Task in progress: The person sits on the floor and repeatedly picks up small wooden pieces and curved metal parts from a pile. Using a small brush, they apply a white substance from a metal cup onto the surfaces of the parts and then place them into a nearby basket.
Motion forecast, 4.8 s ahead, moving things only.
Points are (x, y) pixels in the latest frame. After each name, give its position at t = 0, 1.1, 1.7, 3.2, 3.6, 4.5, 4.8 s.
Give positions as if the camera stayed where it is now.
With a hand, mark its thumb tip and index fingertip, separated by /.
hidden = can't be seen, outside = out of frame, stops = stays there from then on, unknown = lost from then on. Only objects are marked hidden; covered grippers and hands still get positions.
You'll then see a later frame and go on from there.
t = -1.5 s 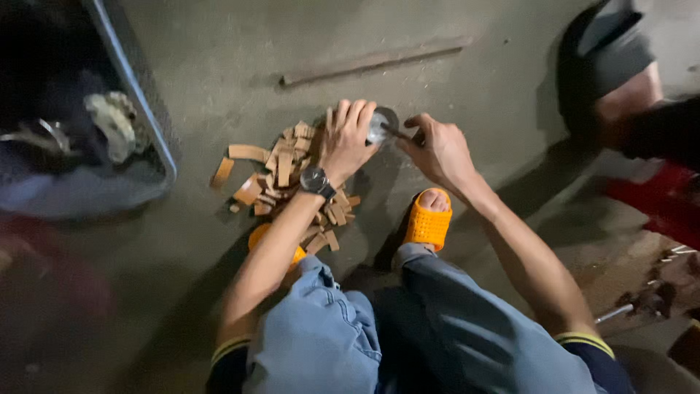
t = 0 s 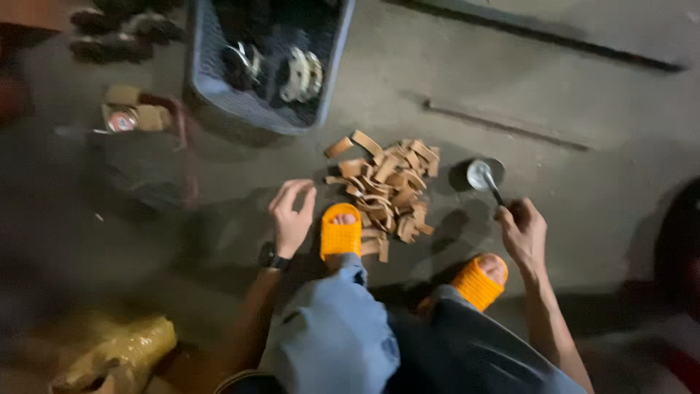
small metal glue spatula: (494, 190) (528, 214) (544, 244) (495, 225) (494, 230) (491, 234) (497, 225)
curved metal brake shoe: (296, 74) (292, 137) (457, 180) (463, 202) (460, 199) (459, 200) (465, 210)
left hand: (313, 188)/(311, 182) (294, 161)/(298, 150) (449, 229)/(447, 198) (455, 251)/(445, 227) (453, 245)/(444, 221) (453, 244)/(441, 222) (453, 254)/(448, 232)
right hand: (500, 209)/(505, 213) (527, 226)/(531, 225) (552, 260)/(544, 258) (501, 235)/(509, 230) (516, 241)/(516, 238) (510, 245)/(513, 246) (511, 237)/(510, 244)

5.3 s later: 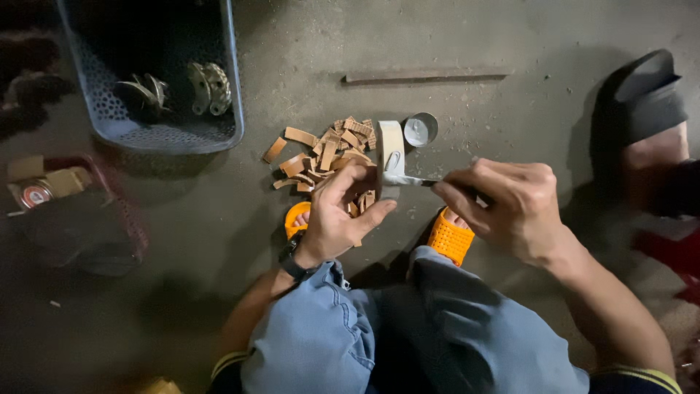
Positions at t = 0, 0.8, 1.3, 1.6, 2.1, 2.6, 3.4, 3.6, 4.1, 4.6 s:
small metal glue spatula: (422, 182) (431, 160) (421, 181) (421, 179) (437, 164) (448, 158) (426, 178) (430, 167) (428, 181) (447, 167)
curved metal brake shoe: (390, 160) (391, 160) (389, 159) (390, 159) (404, 167) (414, 181) (405, 166) (399, 163) (400, 160) (416, 175)
left hand: (394, 203)/(380, 186) (395, 208)/(383, 186) (392, 204)/(375, 185) (395, 200)/(376, 184) (394, 204)/(387, 180) (401, 210)/(399, 187) (408, 209)/(399, 185) (398, 203)/(393, 181) (396, 198)/(387, 180) (403, 211)/(399, 186)
right hand: (441, 183)/(444, 186) (446, 164)/(452, 166) (435, 183)/(440, 184) (439, 180)/(444, 184) (453, 165)/(456, 170) (463, 161)/(468, 173) (439, 183)/(438, 188) (444, 175)/(447, 181) (444, 185)/(446, 183) (468, 168)/(469, 174)

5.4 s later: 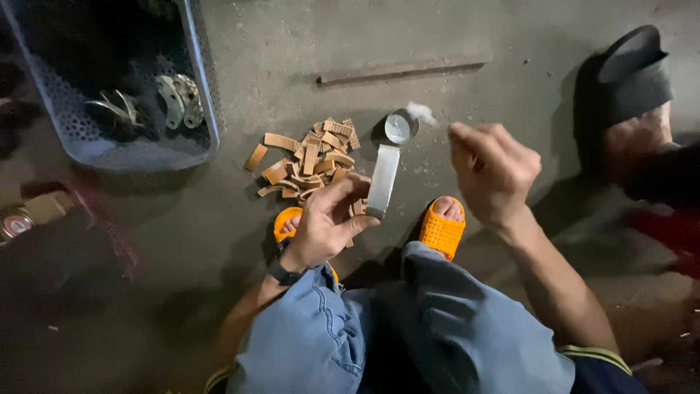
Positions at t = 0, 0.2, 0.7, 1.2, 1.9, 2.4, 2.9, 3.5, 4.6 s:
small metal glue spatula: (433, 121) (444, 125) (431, 195) (466, 188) (466, 137) (407, 117) (417, 127) (405, 134) (355, 158)
curved metal brake shoe: (383, 181) (384, 173) (402, 90) outside hidden hidden hidden hidden hidden
curved tan lining strip: (281, 141) (281, 141) (281, 141) (281, 141) (281, 141) (281, 141) (281, 141) (279, 143) (333, 137)
left hand: (378, 222)/(379, 193) (381, 213)/(374, 188) (384, 108)/(382, 94) outside (323, 69)/(311, 78) (302, 186)/(302, 181) (272, 137)/(272, 133) (275, 156)/(270, 145) (340, 168)/(315, 162)
right hand: (465, 130)/(449, 133) (462, 139)/(457, 140) (441, 208)/(441, 204) (474, 202)/(469, 201) (470, 145)/(476, 139) (412, 133)/(418, 129) (420, 142)/(427, 137) (412, 143)/(418, 139) (371, 167)/(372, 167)

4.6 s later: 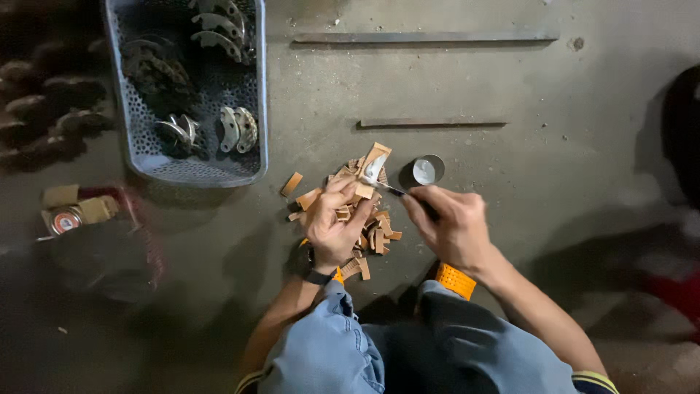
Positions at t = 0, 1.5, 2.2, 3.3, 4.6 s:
small metal glue spatula: (389, 189) (390, 191) (407, 170) (414, 145) (419, 152)
curved tan lining strip: (373, 170) (379, 177) (383, 181) (394, 186) (378, 178)
left hand: (375, 197)/(355, 189) (376, 205)/(360, 197) (380, 209)/(367, 197) (384, 209)/(372, 191) (375, 200)/(361, 195)
right hand: (403, 199)/(403, 199) (399, 198)/(402, 211) (420, 181)/(420, 187) (419, 167)/(418, 163) (428, 165)/(431, 179)

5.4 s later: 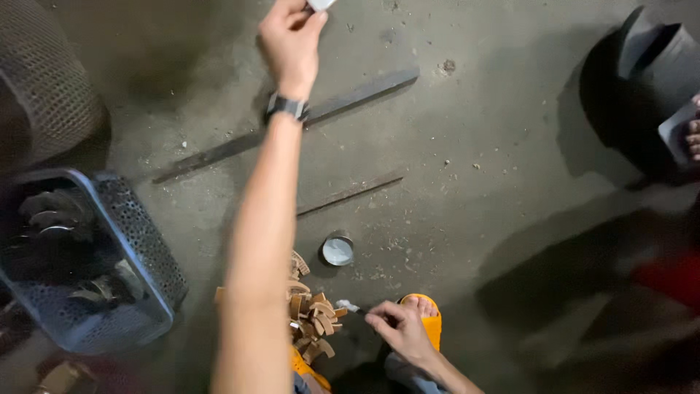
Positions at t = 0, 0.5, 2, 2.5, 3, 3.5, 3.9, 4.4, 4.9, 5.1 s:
small metal glue spatula: (357, 310) (361, 297) (256, 292) (243, 316) (241, 335) (242, 338) (248, 320) (263, 297) (285, 291) (274, 301)
curved tan lining strip: hidden hidden (273, 310) (222, 338) (209, 347) (211, 361) (224, 352) (241, 338) (233, 338) (244, 348)
left hand: (321, 18)/(312, 7) (264, 214)/(226, 240) (270, 316)/(275, 301) (233, 361)/(211, 359) (223, 367)/(203, 372) (229, 382)/(206, 386) (235, 376)/(214, 375) (253, 363)/(237, 364) (235, 359)/(222, 346) (231, 354)/(232, 330)
right hand: (370, 316)/(371, 320) (371, 301)/(371, 303) (269, 300)/(267, 294) (256, 332)/(254, 334) (253, 345)/(264, 344) (254, 345)/(259, 345) (266, 330)/(275, 343) (294, 307)/(286, 315) (298, 298)/(292, 307) (285, 317)/(283, 314)

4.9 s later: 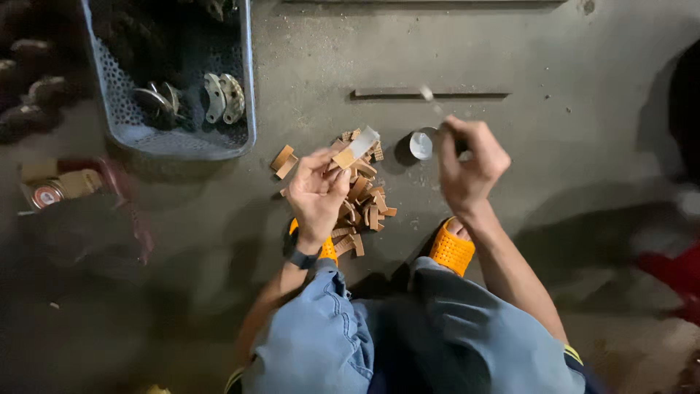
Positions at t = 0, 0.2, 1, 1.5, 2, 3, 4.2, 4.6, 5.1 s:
small metal glue spatula: (439, 109) (424, 116) (402, 108) (393, 140) (389, 141) (379, 154) (389, 138) (411, 135) (436, 159)
curved tan lining strip: (357, 149) (359, 165) (370, 142) (357, 140) (361, 150) (362, 141) (364, 148) (366, 148) (365, 119)
left hand: (350, 170)/(341, 154) (345, 166)/(352, 145) (361, 172)/(347, 159) (356, 167)/(337, 158) (357, 171)/(342, 163) (358, 167)/(342, 159) (366, 173)/(351, 171) (363, 174)/(349, 169) (355, 139)/(346, 127)
right hand: (445, 123)/(440, 127) (426, 136)/(427, 132) (408, 133)/(408, 139) (405, 150)/(409, 156) (402, 149)/(404, 158) (393, 161)/(397, 163) (401, 146)/(405, 153) (418, 150)/(424, 161) (441, 169)/(444, 164)

